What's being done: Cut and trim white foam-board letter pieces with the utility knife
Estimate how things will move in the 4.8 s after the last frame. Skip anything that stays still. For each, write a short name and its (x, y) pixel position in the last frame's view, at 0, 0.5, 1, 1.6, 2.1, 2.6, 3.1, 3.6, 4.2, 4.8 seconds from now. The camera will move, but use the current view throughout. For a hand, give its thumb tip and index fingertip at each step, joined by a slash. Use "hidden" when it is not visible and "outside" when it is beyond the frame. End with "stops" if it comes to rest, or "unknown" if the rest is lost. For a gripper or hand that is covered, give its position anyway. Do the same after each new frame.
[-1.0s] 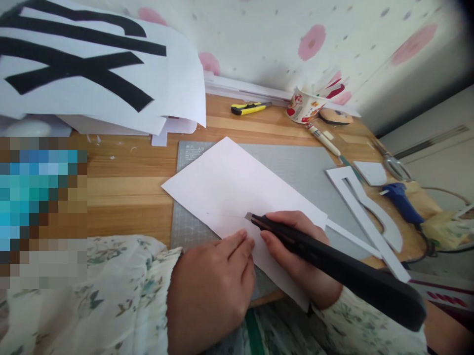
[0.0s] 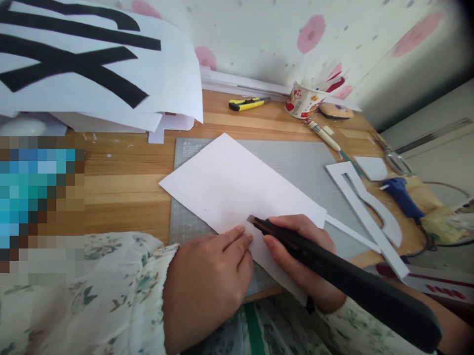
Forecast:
black utility knife: (332, 269) (335, 260) (332, 264) (339, 279) (345, 285) (352, 294) (357, 299) (361, 306) (367, 314) (374, 320)
left hand: (245, 255)/(253, 246) (245, 256)/(252, 248) (245, 257)/(252, 249) (241, 255)/(249, 249) (239, 256)/(249, 250) (247, 254)/(251, 250) (242, 255)/(249, 252) (242, 255)/(247, 254) (242, 257)/(245, 257) (245, 257)/(256, 250)
right hand: (267, 238)/(270, 228) (270, 236)/(274, 222) (268, 236)/(270, 225) (273, 244)/(276, 233) (278, 250)/(278, 238) (284, 254)/(283, 246) (286, 259)/(283, 250) (290, 265)/(287, 252) (299, 274)/(294, 257) (308, 280)/(301, 265)

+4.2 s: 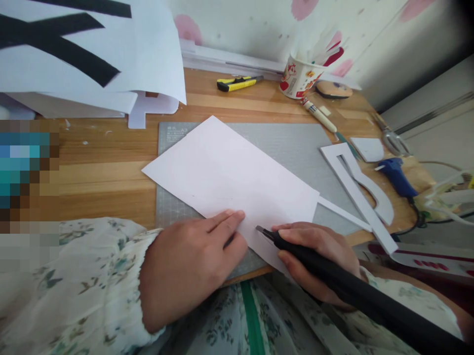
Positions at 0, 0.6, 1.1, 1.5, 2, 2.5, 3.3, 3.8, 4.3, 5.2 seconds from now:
black utility knife: (347, 286) (354, 291) (371, 299) (377, 302) (387, 309) (393, 323) (417, 354) (359, 284) (319, 235) (319, 253)
left hand: (229, 240)/(233, 240) (232, 240)/(245, 234) (227, 241)/(245, 232) (223, 242)/(244, 234) (224, 243)/(245, 232) (224, 242)/(244, 234) (222, 243)/(243, 234) (231, 249)/(245, 238) (233, 250)/(243, 237) (234, 246)/(244, 235)
right hand: (285, 253)/(279, 237) (294, 258)/(286, 244) (301, 261)/(291, 250) (306, 268)/(294, 254) (309, 274)/(299, 260) (317, 279)/(309, 272) (334, 299)/(320, 297) unknown

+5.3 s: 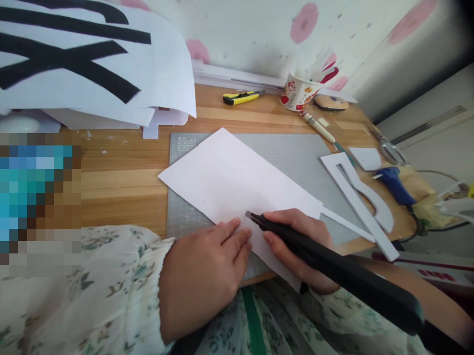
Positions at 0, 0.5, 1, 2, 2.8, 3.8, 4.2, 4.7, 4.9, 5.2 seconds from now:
large white foam board: (237, 191) (239, 193) (241, 194) (248, 198) (244, 193) (228, 203) (233, 212) (232, 211) (229, 206) (229, 205)
black utility knife: (327, 262) (347, 288) (365, 310) (382, 276) (358, 243) (337, 201) (323, 180) (330, 197) (326, 196) (326, 207)
left hand: (242, 250)/(249, 241) (243, 251)/(250, 244) (239, 253)/(250, 243) (246, 249)/(253, 239) (192, 191)/(188, 166) (176, 227)/(203, 180) (183, 250)/(212, 204) (217, 293)/(256, 260) (225, 277)/(261, 252) (224, 288)/(260, 254)
right hand: (268, 234)/(266, 223) (282, 251)/(277, 240) (304, 269)/(291, 256) (332, 280)/(326, 282) (327, 246)/(313, 244) (310, 198)/(311, 220) (301, 183)/(299, 201) (294, 182)/(289, 182) (291, 180)/(286, 171) (277, 193)/(280, 183)

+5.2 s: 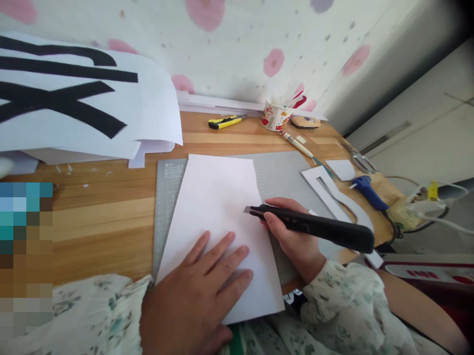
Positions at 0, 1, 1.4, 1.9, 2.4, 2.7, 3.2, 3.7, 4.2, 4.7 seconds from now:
large white foam board: (220, 229) (221, 229) (220, 228) (219, 228) (220, 228) (221, 227) (220, 236) (212, 258) (229, 265) (226, 278)
black utility knife: (309, 225) (306, 229) (304, 237) (313, 256) (342, 286) (372, 310) (329, 235) (334, 231) (322, 227) (308, 226)
left hand: (219, 324)/(254, 279) (216, 324)/(253, 280) (223, 321)/(253, 277) (222, 321)/(253, 276) (222, 320)/(254, 275) (229, 319)/(255, 277) (204, 225)/(205, 206) (195, 213)/(193, 198) (193, 211)/(192, 197) (191, 206)/(197, 200)
right hand: (264, 214)/(266, 204) (260, 218)/(262, 208) (261, 221)/(261, 215) (265, 233)/(265, 227) (281, 252)/(282, 245) (297, 268)/(296, 258) (291, 227)/(286, 226) (311, 220)/(305, 222) (303, 244)/(284, 230) (288, 240)/(271, 228)

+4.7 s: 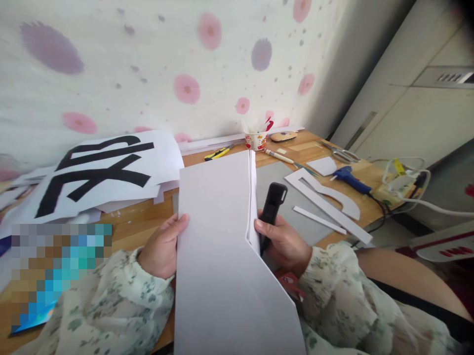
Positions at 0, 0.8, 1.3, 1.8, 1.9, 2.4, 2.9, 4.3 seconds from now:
large white foam board: (222, 256) (211, 248) (204, 253) (205, 258) (204, 260) (207, 261) (207, 263) (204, 262)
black utility knife: (270, 213) (295, 193) (302, 198) (257, 216) (255, 219) (256, 229) (257, 238) (266, 250)
tapered white foam offcut: (254, 212) (270, 199) (247, 202) stops
left hand: (195, 215)/(200, 213) (188, 218)/(199, 220) (188, 213)/(203, 215) (188, 212)/(211, 219) (187, 213)/(209, 219) (187, 215)/(207, 219) (188, 216)/(205, 227) (185, 214)/(206, 217)
right hand: (255, 223)/(250, 221) (272, 195)/(270, 199) (291, 192)/(280, 191) (257, 212)/(247, 214) (257, 214)/(248, 216) (258, 224)/(250, 224) (259, 235)/(251, 233) (259, 259)/(262, 243)

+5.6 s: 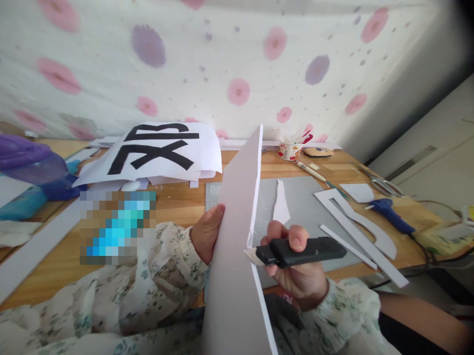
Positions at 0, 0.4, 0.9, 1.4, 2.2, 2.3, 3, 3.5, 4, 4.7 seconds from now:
large white foam board: (233, 247) (234, 246) (235, 246) (234, 246) (231, 242) (231, 241) (241, 242) (239, 227) (242, 235) (242, 239)
black utility knife: (296, 252) (298, 251) (300, 253) (308, 256) (324, 225) (325, 222) (322, 218) (309, 215) (288, 226) (281, 235)
left hand: (226, 203)/(242, 213) (229, 204)/(239, 221) (229, 215)/(236, 220) (229, 213)/(241, 216) (226, 203)/(229, 200) (225, 201)/(225, 197) (232, 203)/(228, 198) (233, 205)/(229, 199) (231, 206)/(236, 210) (229, 211)/(239, 214)
right hand: (293, 256)/(299, 250) (297, 260)/(302, 251) (300, 263)/(303, 252) (303, 260)/(305, 256) (304, 228)/(307, 216) (300, 220)/(302, 209) (347, 223)/(322, 192) (299, 218)/(292, 203) (294, 227)/(280, 225) (289, 235)/(277, 238)

